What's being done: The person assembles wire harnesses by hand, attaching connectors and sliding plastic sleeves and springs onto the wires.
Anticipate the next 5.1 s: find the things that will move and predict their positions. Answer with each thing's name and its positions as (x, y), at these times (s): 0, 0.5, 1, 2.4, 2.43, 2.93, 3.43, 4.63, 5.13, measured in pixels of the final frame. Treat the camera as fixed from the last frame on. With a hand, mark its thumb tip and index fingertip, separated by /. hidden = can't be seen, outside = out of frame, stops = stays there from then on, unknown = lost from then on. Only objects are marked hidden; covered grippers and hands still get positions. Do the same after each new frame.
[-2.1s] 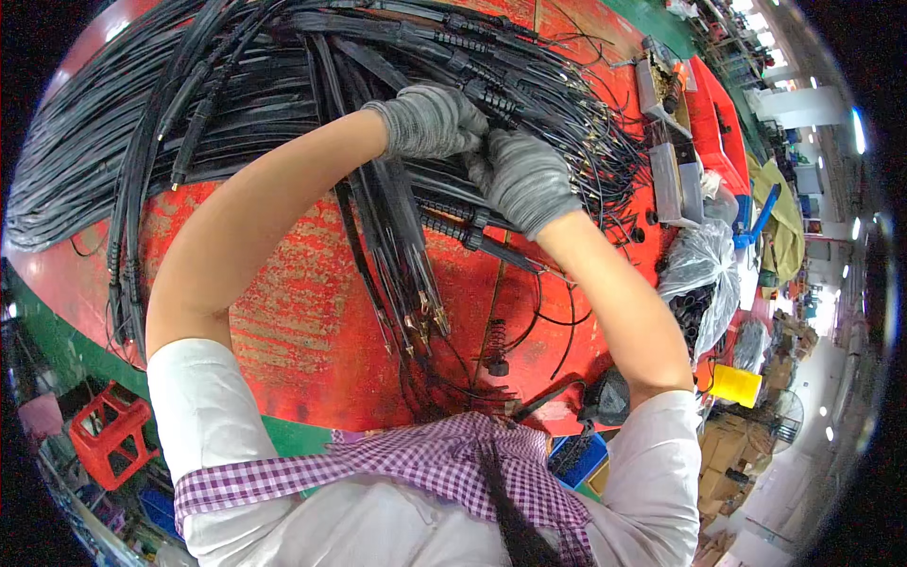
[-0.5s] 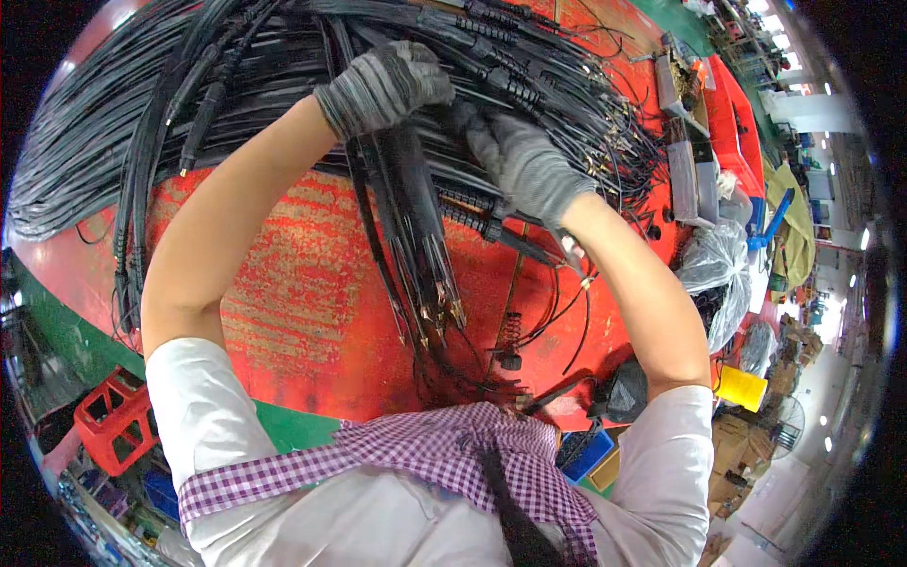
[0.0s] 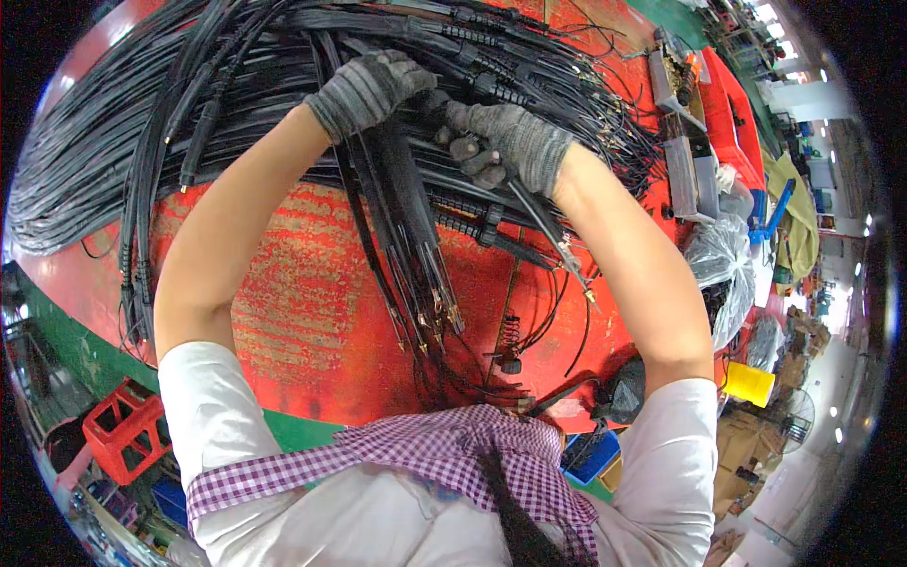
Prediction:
black wire harness with spring connector: (439, 108) (457, 121) (487, 161) (483, 158) (485, 158) (501, 174) (497, 174) (503, 163) (492, 150)
left hand: (410, 88)/(430, 80) (414, 98)/(444, 85) (461, 162)/(491, 135) (457, 158)/(478, 132) (461, 160)/(477, 136) (478, 178)/(509, 155) (484, 193)/(518, 160) (488, 167)/(507, 141) (469, 153)/(486, 125)
right hand: (449, 105)/(444, 142) (514, 187)/(503, 197) (508, 194)/(502, 176) (502, 205)/(504, 180) (501, 205)/(504, 179) (513, 211)/(494, 188) (507, 200)/(497, 178) (509, 171)/(506, 155) (518, 179)/(486, 151)

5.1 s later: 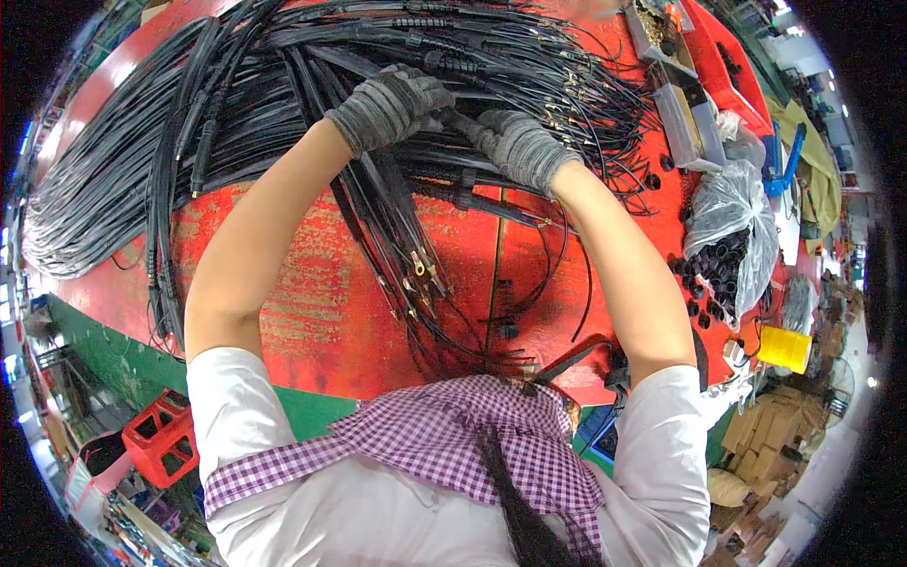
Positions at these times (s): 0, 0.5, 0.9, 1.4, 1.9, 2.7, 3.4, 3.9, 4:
black wire harness with spring connector: (456, 120) (467, 135) (458, 126) (440, 112) (425, 105) (445, 122) (475, 134) (486, 144) (469, 137)
left hand: (436, 127)/(449, 99) (457, 143)/(472, 115) (450, 137)/(479, 93) (422, 121)/(431, 96) (391, 99)/(409, 79) (431, 136)/(459, 107) (439, 222)/(471, 165) (558, 368)/(540, 353) (559, 363)/(539, 349)
right hand: (484, 142)/(450, 122) (471, 139)/(472, 134) (464, 132)/(460, 125) (469, 143)/(471, 133) (486, 147)/(478, 138) (484, 152)/(465, 133) (486, 153)/(489, 146) (540, 203)/(548, 177) (541, 208)/(548, 186)

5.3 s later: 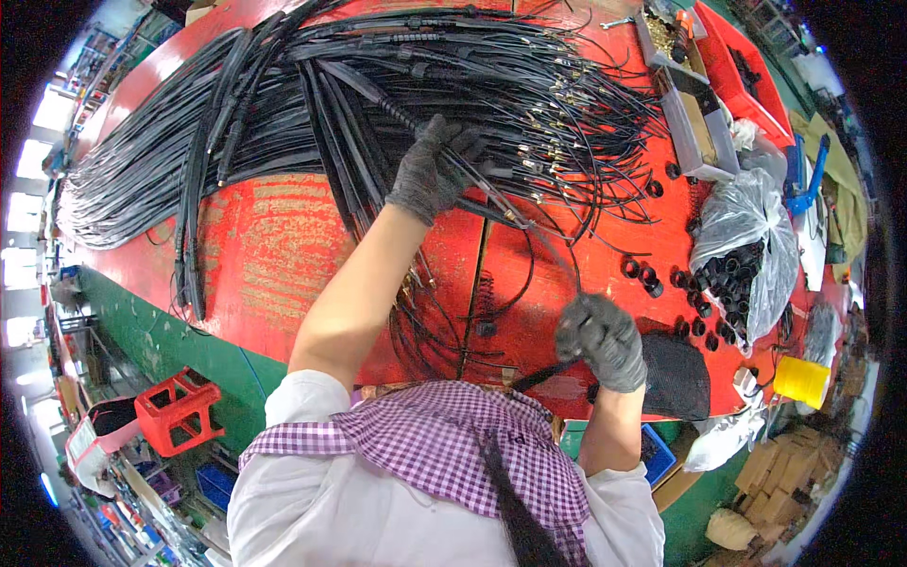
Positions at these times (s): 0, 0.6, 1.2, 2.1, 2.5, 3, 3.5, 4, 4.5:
black wire harness with spring connector: (421, 130) (318, 197) (384, 168) (417, 111) (417, 113) (413, 115) (410, 111) stops
left hand: (451, 127)/(453, 129) (311, 222)/(328, 218) (405, 205)/(424, 194) (476, 127)/(475, 123) (473, 132)/(476, 129) (469, 134)/(470, 133) (472, 125)/(479, 114) (477, 113)/(482, 114) (476, 124)/(479, 131)
right hand: (604, 323)/(579, 314) (474, 379)/(474, 373) (468, 257)/(468, 242) (562, 183)/(601, 149) (538, 191)/(560, 158) (605, 148)/(562, 141) (604, 149)/(550, 144) (575, 164)/(562, 142) (594, 171)/(563, 144)

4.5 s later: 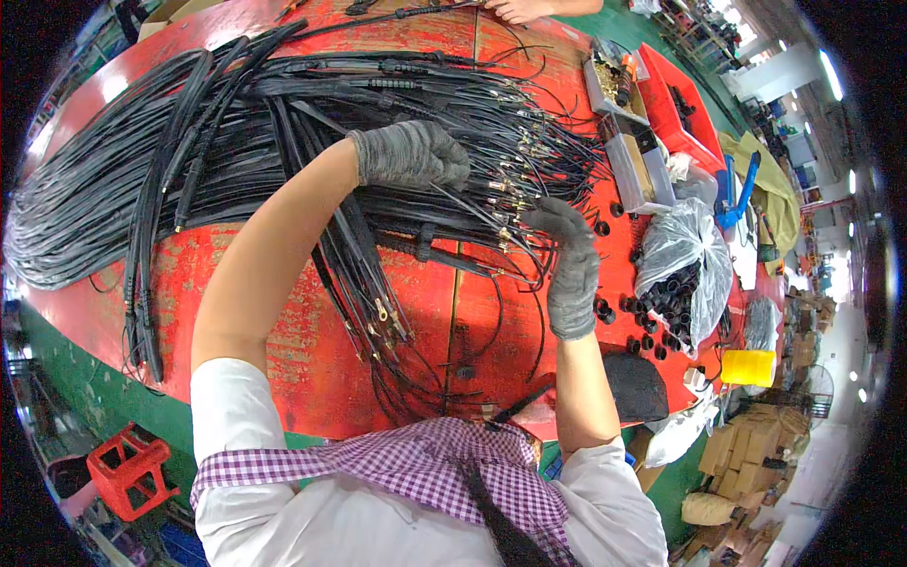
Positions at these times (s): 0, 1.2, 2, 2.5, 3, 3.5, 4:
black wire harness with spring connector: (400, 162) (404, 162) (408, 147) (395, 123) (371, 116) (390, 125) (375, 133)
left hand: (459, 182)/(458, 187) (467, 181)/(450, 184) (463, 161)/(461, 163) (452, 102)/(463, 79) (426, 66)/(442, 48) (423, 80)/(437, 59) (404, 123)/(425, 104)
right hand: (579, 233)/(540, 202) (584, 223)/(514, 210) (506, 204)/(496, 190) (472, 139)/(451, 128) (441, 135)/(422, 120) (445, 131)/(426, 162) (432, 128)/(419, 162)

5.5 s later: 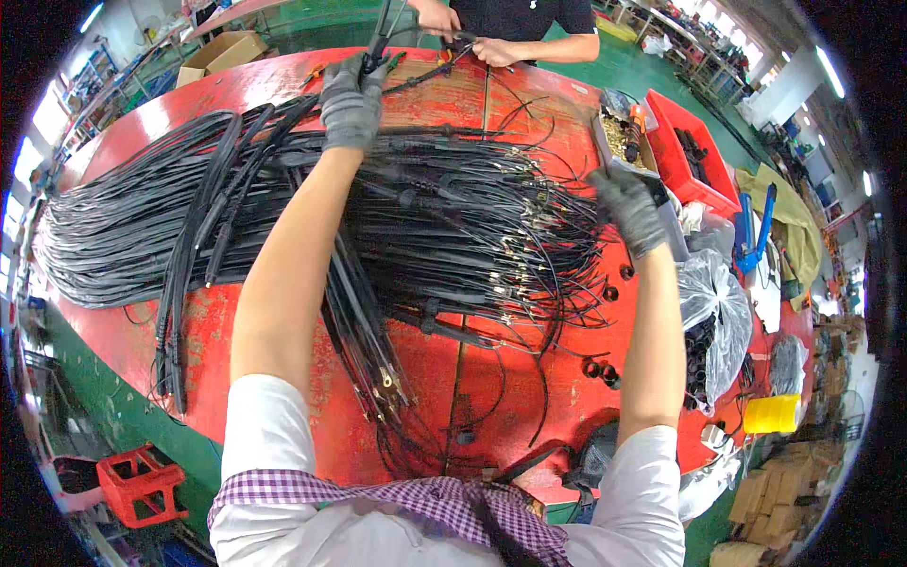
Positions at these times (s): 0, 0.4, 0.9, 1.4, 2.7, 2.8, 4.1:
black wire harness with spring connector: (368, 65) (427, 146) (387, 153) hidden hidden hidden hidden
bunch of black cables with ring terminals: (357, 323) (357, 323) (357, 323) (343, 299) (330, 326) (330, 326) (367, 300)
left hand: (392, 71)/(378, 57) (440, 168)/(440, 151) (308, 286)/(309, 271) (389, 330)/(346, 298) (335, 359)/(305, 330) (329, 358)/(303, 334) (392, 320)/(400, 303)
right hand: (597, 193)/(590, 186) (604, 241)/(611, 230) (511, 347)/(513, 332) (405, 237)/(406, 211) (426, 230)/(425, 208) (424, 265)/(419, 245) (417, 321)/(419, 311)

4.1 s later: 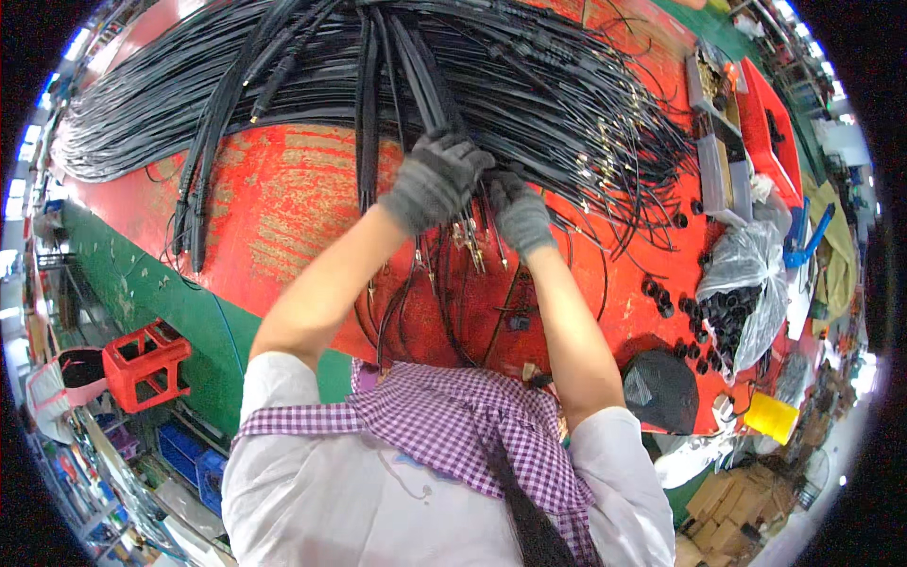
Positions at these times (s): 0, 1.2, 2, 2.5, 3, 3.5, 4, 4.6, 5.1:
bunch of black cables with ring terminals: (446, 149) (503, 145) stops
black plastic spring sleeves: hidden hidden hidden hidden hidden hidden (711, 284) (624, 291) (624, 291)
left hand: (475, 173)/(488, 157) (569, 286)/(585, 279) (662, 316)/(682, 295) (709, 255)/(708, 251) (712, 212)/(715, 205) (694, 253)/(711, 245) (674, 298)/(697, 291) (635, 267)/(648, 260) (615, 254)/(625, 242)
right hand: (491, 187)/(493, 179) (699, 338)/(710, 332) (744, 267)/(740, 270) (755, 309)/(757, 301) (750, 307)/(770, 295) (757, 283)/(761, 280) (714, 292)/(733, 282) (669, 306)/(694, 276) (742, 314)/(749, 312)

